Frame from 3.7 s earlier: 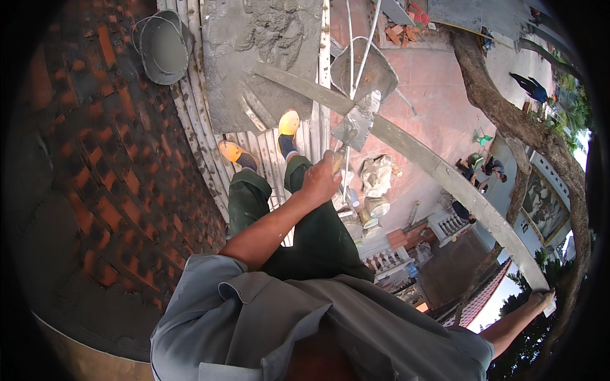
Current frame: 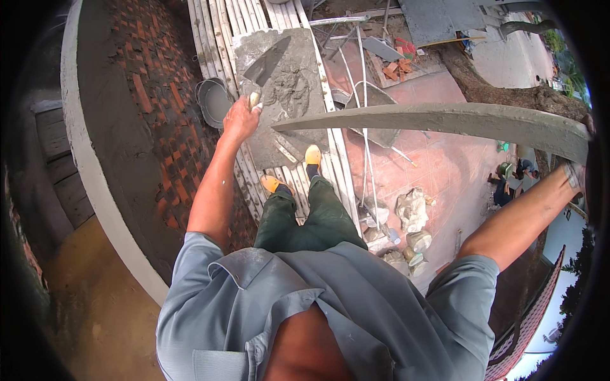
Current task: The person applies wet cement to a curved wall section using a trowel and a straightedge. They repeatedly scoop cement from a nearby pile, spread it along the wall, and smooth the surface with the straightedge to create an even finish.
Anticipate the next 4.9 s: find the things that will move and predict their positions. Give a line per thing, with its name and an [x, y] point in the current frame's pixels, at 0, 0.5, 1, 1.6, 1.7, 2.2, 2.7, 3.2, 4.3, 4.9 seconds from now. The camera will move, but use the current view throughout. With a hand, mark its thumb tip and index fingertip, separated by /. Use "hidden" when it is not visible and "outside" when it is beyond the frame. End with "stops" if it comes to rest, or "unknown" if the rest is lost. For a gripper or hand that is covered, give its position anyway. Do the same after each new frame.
long cement-coated straightedge: hidden hidden [494, 133] [541, 115] [519, 119] [542, 144] [501, 132] [521, 93] [500, 92] [529, 189]
pointed trowel with wooden handle: [264, 69] [276, 136] [318, 132] [512, 145] hidden hidden [254, 77] [358, 143] [240, 81] [237, 124]
left hand: [258, 110]/[248, 105] [273, 149]/[266, 150] [293, 157]/[287, 148] [445, 198]/[412, 167] [544, 257]/[507, 181] unknown

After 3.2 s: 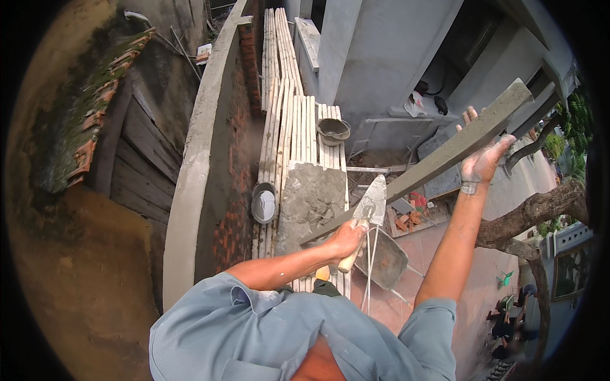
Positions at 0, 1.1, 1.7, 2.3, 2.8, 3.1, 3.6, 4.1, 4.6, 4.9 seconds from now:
long cement-coated straightedge: [429, 169] [412, 174] [443, 210] [443, 227] [416, 213] [361, 221] [329, 177] [259, 234] [108, 282] [64, 253]
pointed trowel with wooden handle: [369, 210] [318, 176] [298, 205] [290, 221] [296, 223] [313, 210] [279, 203] [227, 253] [90, 322] [39, 253]
left hand: [366, 225]/[367, 229] [318, 206]/[310, 198] [297, 235]/[290, 229] [288, 248]/[283, 242] [293, 253]/[286, 245] [318, 246]/[308, 236] [319, 243]/[289, 230] [275, 280]/[248, 275] [156, 356]/[132, 355] [75, 297]/[59, 297]
right hand: [514, 139]/[485, 110] [466, 117]/[462, 113] [562, 131]/[551, 115] [516, 158]/[515, 147] [503, 153]/[495, 141] [497, 96]/[473, 87] unknown

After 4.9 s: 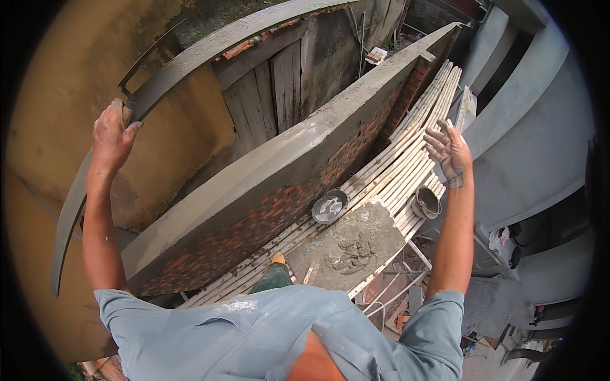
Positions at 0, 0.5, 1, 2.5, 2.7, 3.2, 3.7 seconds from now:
long cement-coated straightedge: [152, 90] [191, 37] [217, 35] [282, 80] stops
pointed trowel with wooden handle: [138, 69] [203, 24] hidden hidden [419, 210] [363, 254] [351, 287]
left hand: [134, 121]/[121, 109] [200, 36]/[197, 26] [232, 31]/[229, 24] [426, 131]/[420, 132] [410, 229]/[404, 230] [368, 268]/[361, 273] [268, 292]/[261, 293]
right hand: [449, 125]/[438, 123] [418, 255]/[413, 259] [347, 355]/[342, 358] [377, 290]/[374, 291] [388, 280]/[371, 277] [367, 275]/[356, 278] [345, 303]/[349, 306]

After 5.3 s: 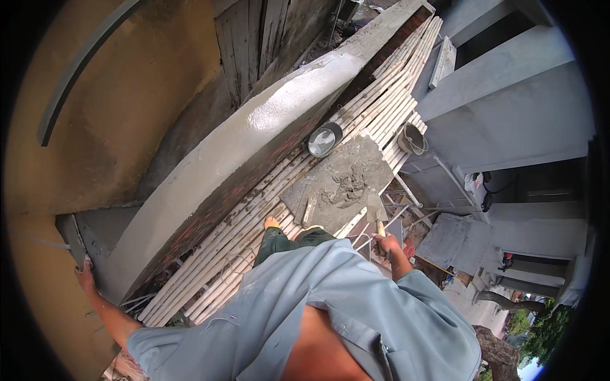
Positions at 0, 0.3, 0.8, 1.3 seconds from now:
pointed trowel with wooden handle: [376, 211] [374, 203] [374, 203] [381, 198]
right hand: [374, 236]/[381, 238] [369, 228]/[375, 230] [371, 229]/[377, 233] [376, 223]/[380, 225]

